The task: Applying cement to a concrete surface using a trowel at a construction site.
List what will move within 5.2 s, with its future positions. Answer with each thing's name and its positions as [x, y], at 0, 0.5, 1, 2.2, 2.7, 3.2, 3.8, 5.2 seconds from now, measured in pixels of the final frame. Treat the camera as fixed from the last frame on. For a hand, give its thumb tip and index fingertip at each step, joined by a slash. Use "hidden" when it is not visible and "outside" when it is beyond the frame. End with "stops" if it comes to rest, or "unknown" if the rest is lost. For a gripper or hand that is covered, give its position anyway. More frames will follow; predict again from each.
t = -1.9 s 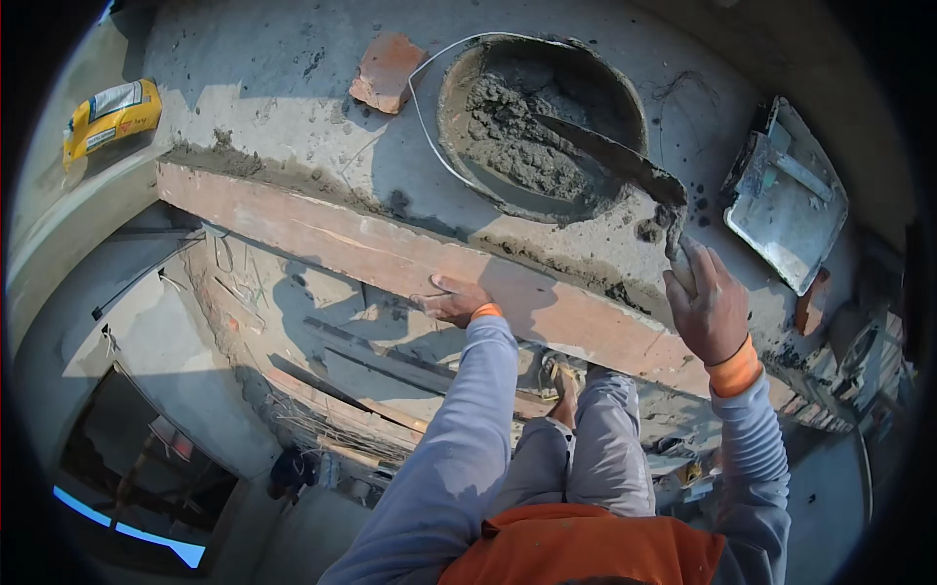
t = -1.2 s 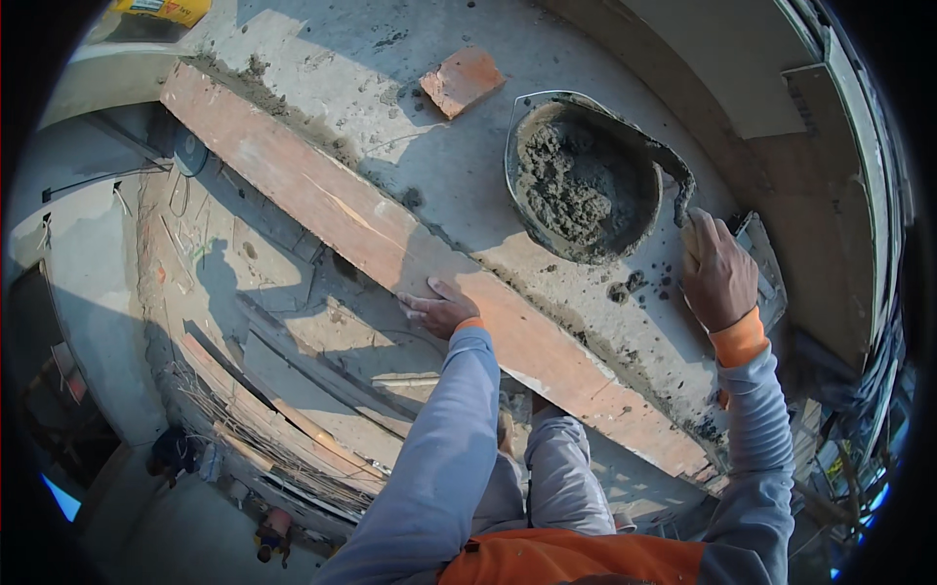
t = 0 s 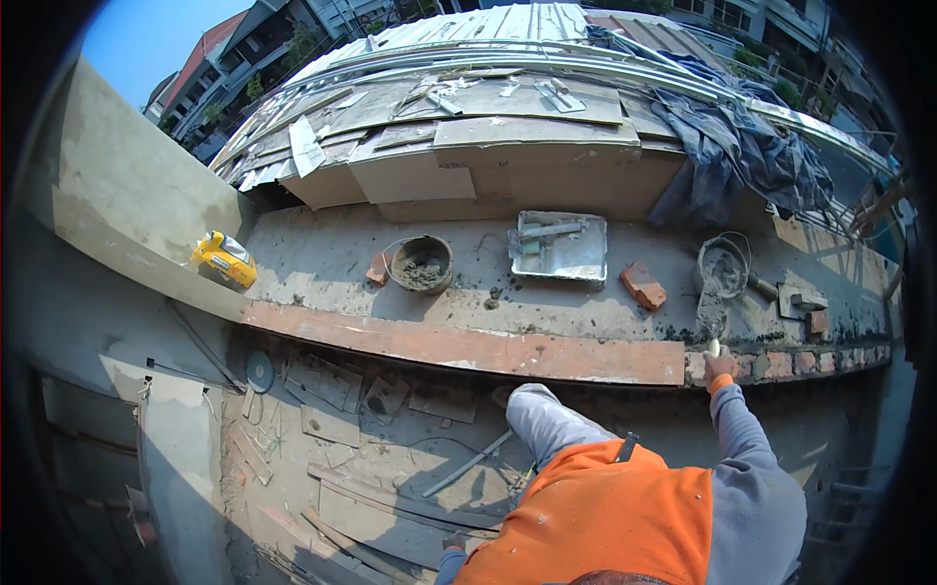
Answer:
wooden-handled steel trowel: [712, 320] [712, 306] [740, 297] [718, 280] [714, 285] [728, 276] [703, 271] [424, 271]
left hand: [461, 525]/[442, 529] [469, 506]/[461, 509] [515, 520]/[510, 525] outside [535, 567]/[515, 570] [555, 558]/[538, 564] [515, 558]/[509, 561] [424, 516]/[422, 522]
right hand: [706, 353]/[715, 343] [711, 333]/[712, 337] [740, 327]/[743, 326] [721, 296]/[722, 295] [722, 301]/[720, 299] [738, 288]/[736, 289] [720, 287]/[715, 285] [436, 280]/[441, 275]

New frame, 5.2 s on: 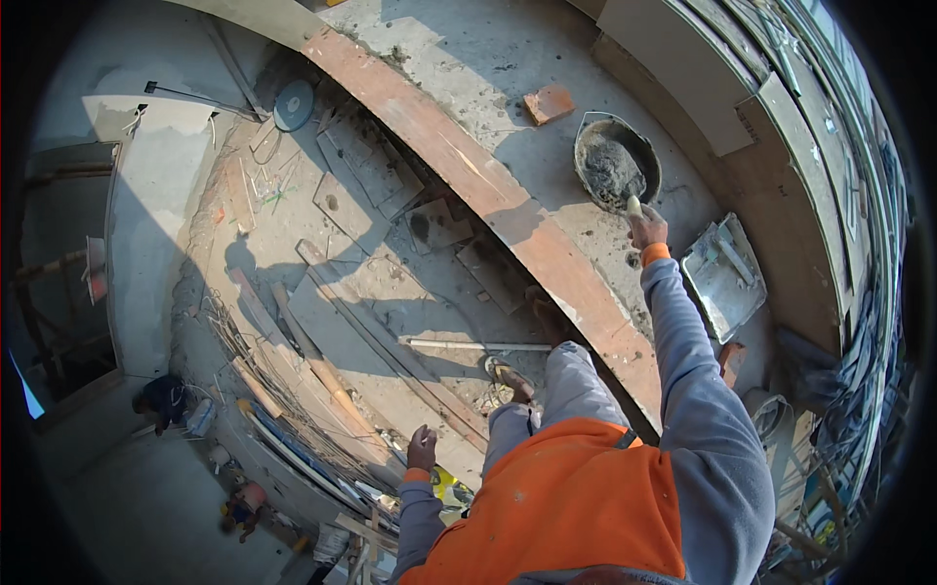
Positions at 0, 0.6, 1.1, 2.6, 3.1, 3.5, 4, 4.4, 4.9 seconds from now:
wooden-handled steel trowel: [624, 181] [629, 184] [634, 135] [650, 204] [608, 217] [631, 219] [659, 220] [648, 196] [657, 236]
black mortar bucket with wire handle: [616, 165] [616, 165] [616, 165] [618, 196] [613, 196] [630, 191] [636, 193] stops
left hand: [432, 431]/[422, 424] [436, 425]/[429, 419] [444, 401]/[434, 395] [566, 178]/[572, 196] [563, 182]/[566, 189] [593, 165]/[592, 177] [611, 166]/[608, 175] [617, 167]/[614, 176] [623, 163]/[621, 175]
right hand: [632, 212]/[635, 203] [649, 218]/[646, 204] [646, 150]/[647, 151] [673, 226]/[674, 222] [622, 250]/[622, 252] [666, 252]/[649, 252] [688, 250]/[690, 240] [673, 227]/[674, 224] [664, 262]/[668, 252]

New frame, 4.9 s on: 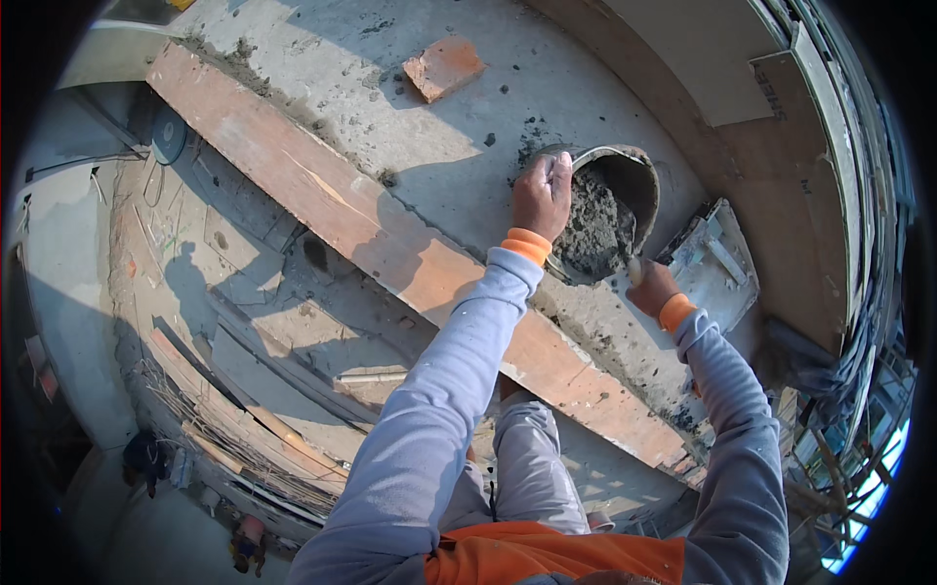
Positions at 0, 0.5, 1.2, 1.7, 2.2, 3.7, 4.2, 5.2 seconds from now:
wooden-handled steel trowel: [621, 246] [589, 245] [618, 252] [603, 264] [599, 253] [632, 235] [592, 260] [622, 294]
black mortar bucket with wire handle: [597, 212] [600, 209] [608, 219] [602, 221] [610, 216] [607, 218] [603, 220] [537, 151]
left hand: [566, 158]/[564, 174] [562, 154]/[555, 175] [602, 174]/[587, 188] [582, 166]/[574, 180] [592, 155]/[582, 166] [582, 164]/[575, 178] [574, 164]/[570, 177] [400, 239]/[352, 235]
right hand: [633, 284]/[637, 267] [609, 284]/[598, 285] [636, 279]/[643, 278] [626, 298]/[629, 291] [625, 286]/[608, 281] [637, 293]/[645, 280] [605, 294]/[605, 283] [636, 354]/[640, 345]

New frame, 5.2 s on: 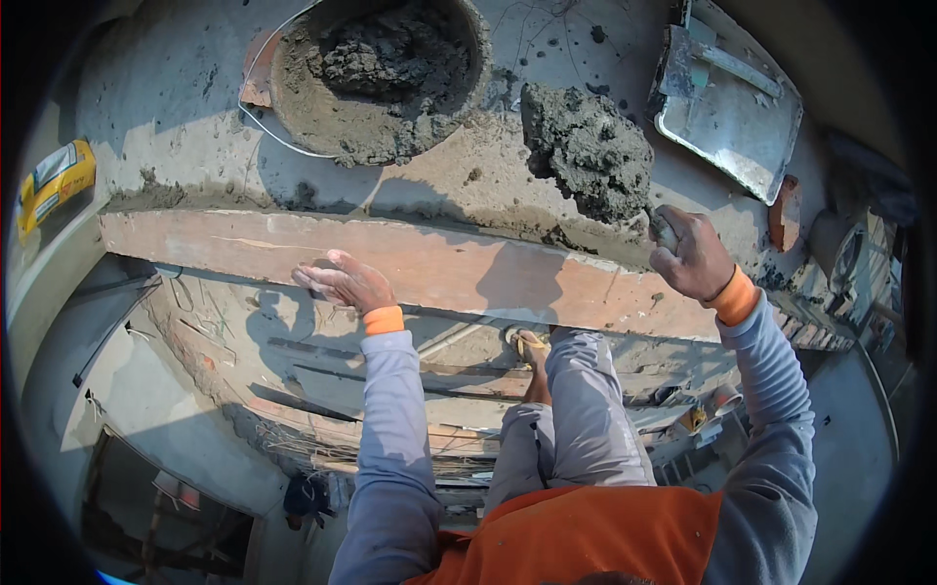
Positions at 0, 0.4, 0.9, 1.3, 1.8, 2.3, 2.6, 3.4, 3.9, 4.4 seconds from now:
wooden-handled steel trowel: [608, 175] [550, 228] [552, 223] [540, 187] [581, 204] [508, 211] [545, 236] [555, 217] [532, 252] [508, 224]
left hand: [328, 250]/[298, 266] [362, 246]/[330, 264] [369, 241]/[334, 261] stops
right hand: [659, 252]/[662, 237] [600, 274]/[600, 255] [617, 261]/[609, 240] [580, 266]/[585, 235] [642, 243]/[638, 222] [568, 212]/[558, 200] [622, 230]/[608, 217] [627, 225]/[616, 209] [612, 231]/[598, 222] [589, 214]/[576, 206]

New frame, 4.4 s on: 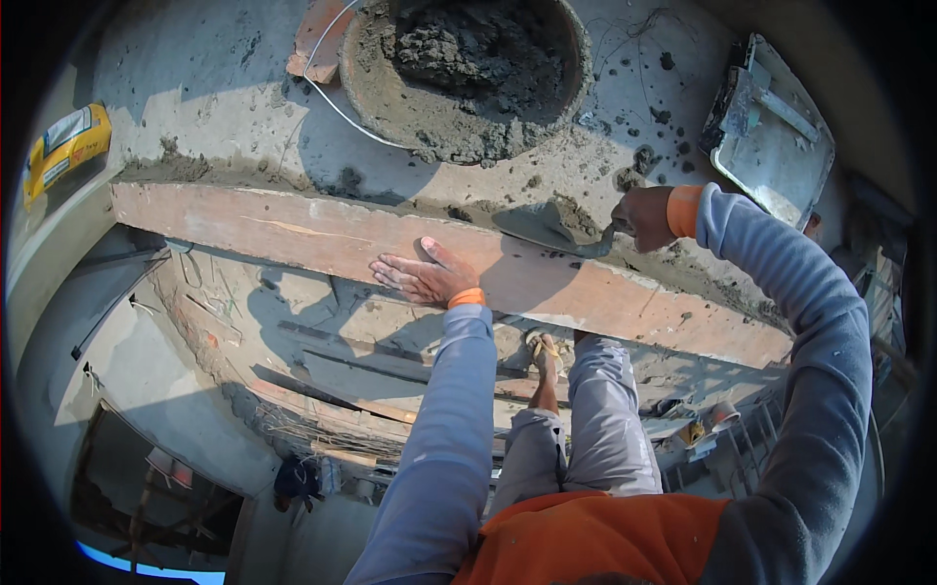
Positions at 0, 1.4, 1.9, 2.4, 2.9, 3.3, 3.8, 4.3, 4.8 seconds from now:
wooden-handled steel trowel: [564, 234] [584, 210] [559, 223] [585, 113] [515, 30] [543, 54] [480, 116] [513, 81] outside
black mortar bucket with wire handle: [464, 70] [464, 70] [464, 70] [464, 70] [464, 70] [464, 70] [419, 130] [462, 86] outside
left hand: [426, 236]/[378, 256] [424, 236]/[377, 255] [430, 236]/[384, 254] [434, 235]/[385, 256] [439, 232]/[391, 251] stops
right hand: [644, 234]/[630, 224] [649, 235]/[638, 214] [648, 228]/[642, 222] [710, 189]/[703, 159] [602, 45]/[601, 33] [603, 84]/[603, 71] [521, 143]/[533, 120] [530, 19]/[550, 5] [608, 36]/[627, 17]

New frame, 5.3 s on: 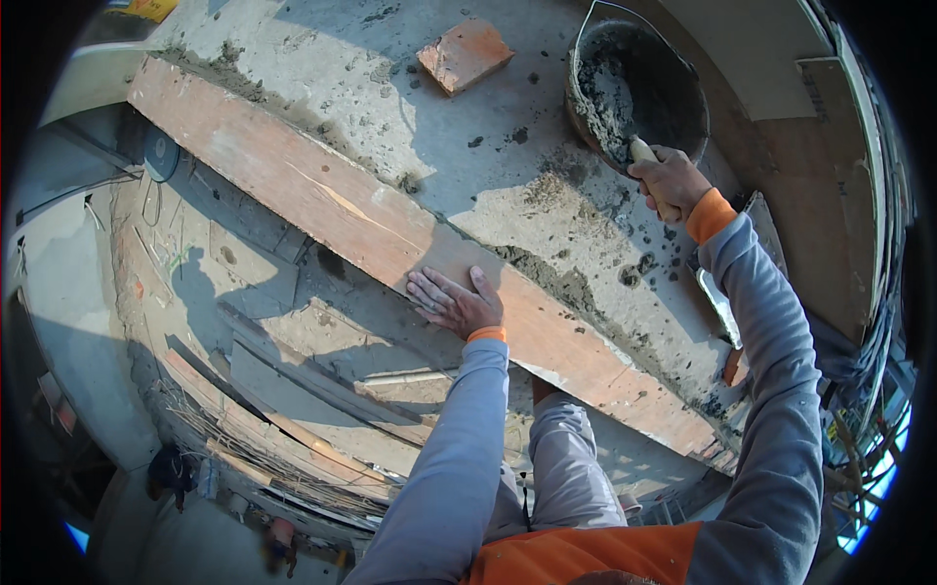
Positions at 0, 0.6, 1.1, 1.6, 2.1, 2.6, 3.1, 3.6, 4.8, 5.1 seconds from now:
wooden-handled steel trowel: [621, 124] [645, 125] [538, 226] [516, 246] [547, 240] [517, 259] [482, 226] [550, 268] [546, 290] [577, 312]
right hand: [636, 169]/[638, 173] [665, 196]/[662, 168] [581, 317]/[588, 271] [565, 329]/[566, 287] [597, 290]/[598, 267] [607, 297]/[598, 289] [547, 257]/[535, 245] [618, 298]/[607, 277] [619, 324]/[604, 309] [643, 341]/[635, 323]

